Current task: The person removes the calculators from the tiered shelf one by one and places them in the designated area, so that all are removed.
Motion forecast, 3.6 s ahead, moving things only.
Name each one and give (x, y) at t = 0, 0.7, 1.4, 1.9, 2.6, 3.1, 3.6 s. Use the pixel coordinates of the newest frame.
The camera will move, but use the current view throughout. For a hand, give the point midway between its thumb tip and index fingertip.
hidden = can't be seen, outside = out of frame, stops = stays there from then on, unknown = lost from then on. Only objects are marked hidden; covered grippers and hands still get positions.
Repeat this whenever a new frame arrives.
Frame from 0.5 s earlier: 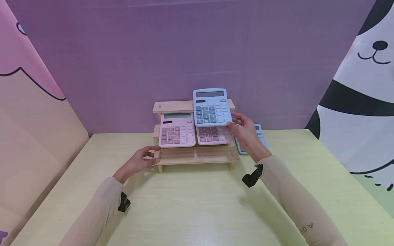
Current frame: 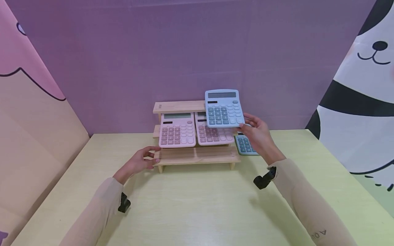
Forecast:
light blue calculator: (224, 109) (242, 109) (256, 111) (260, 119) (273, 129) (278, 134) (282, 137)
right hand: (246, 119) (263, 120) (276, 122) (281, 128) (293, 137) (297, 141) (300, 144)

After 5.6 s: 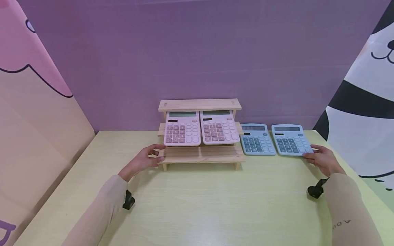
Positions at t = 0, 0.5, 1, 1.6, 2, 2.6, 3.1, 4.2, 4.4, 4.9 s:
right hand: (309, 149) (308, 148) (309, 148) (308, 150) (310, 148) (310, 146) (299, 146) (266, 144) (261, 144) (250, 143)

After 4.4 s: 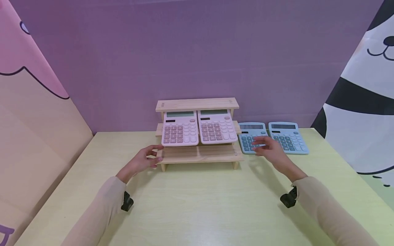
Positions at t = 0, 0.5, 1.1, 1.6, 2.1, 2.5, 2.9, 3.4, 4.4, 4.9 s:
pink calculator: (217, 126) (217, 126) (217, 126) (217, 126) (217, 127) (217, 127) (218, 128) (218, 128) (223, 129) (231, 129)
right hand: (259, 143) (248, 142) (240, 137) (240, 134) (240, 134) (240, 135) (241, 135) (242, 137) (246, 138) (254, 138)

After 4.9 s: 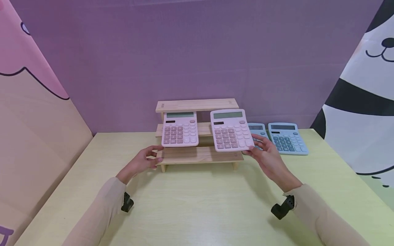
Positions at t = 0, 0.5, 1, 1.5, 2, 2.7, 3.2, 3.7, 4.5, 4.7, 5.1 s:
pink calculator: (231, 130) (242, 132) (255, 135) (265, 139) (267, 147) (265, 159) (265, 162) stops
right hand: (254, 140) (265, 141) (277, 145) (288, 150) (291, 157) (288, 166) (288, 169) (288, 170) stops

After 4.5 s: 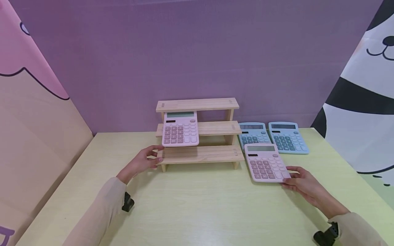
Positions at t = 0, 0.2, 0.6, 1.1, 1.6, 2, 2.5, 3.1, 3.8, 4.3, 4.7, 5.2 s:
right hand: (288, 172) (288, 172) (288, 172) (288, 173) (289, 173) (291, 171) (289, 162) (269, 158) (245, 155) (230, 151) (218, 148) (209, 142)

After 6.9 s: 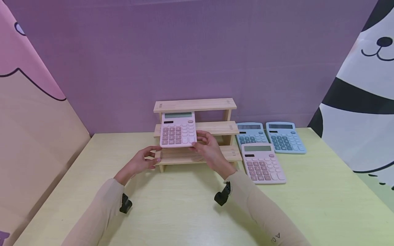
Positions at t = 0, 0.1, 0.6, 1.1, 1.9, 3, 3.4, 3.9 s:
pink calculator: (178, 130) (179, 130) (179, 131) (180, 132) (183, 132) (201, 134) (208, 135) (219, 134)
right hand: (201, 137) (202, 137) (203, 139) (204, 141) (207, 141) (225, 144) (232, 144) (242, 144)

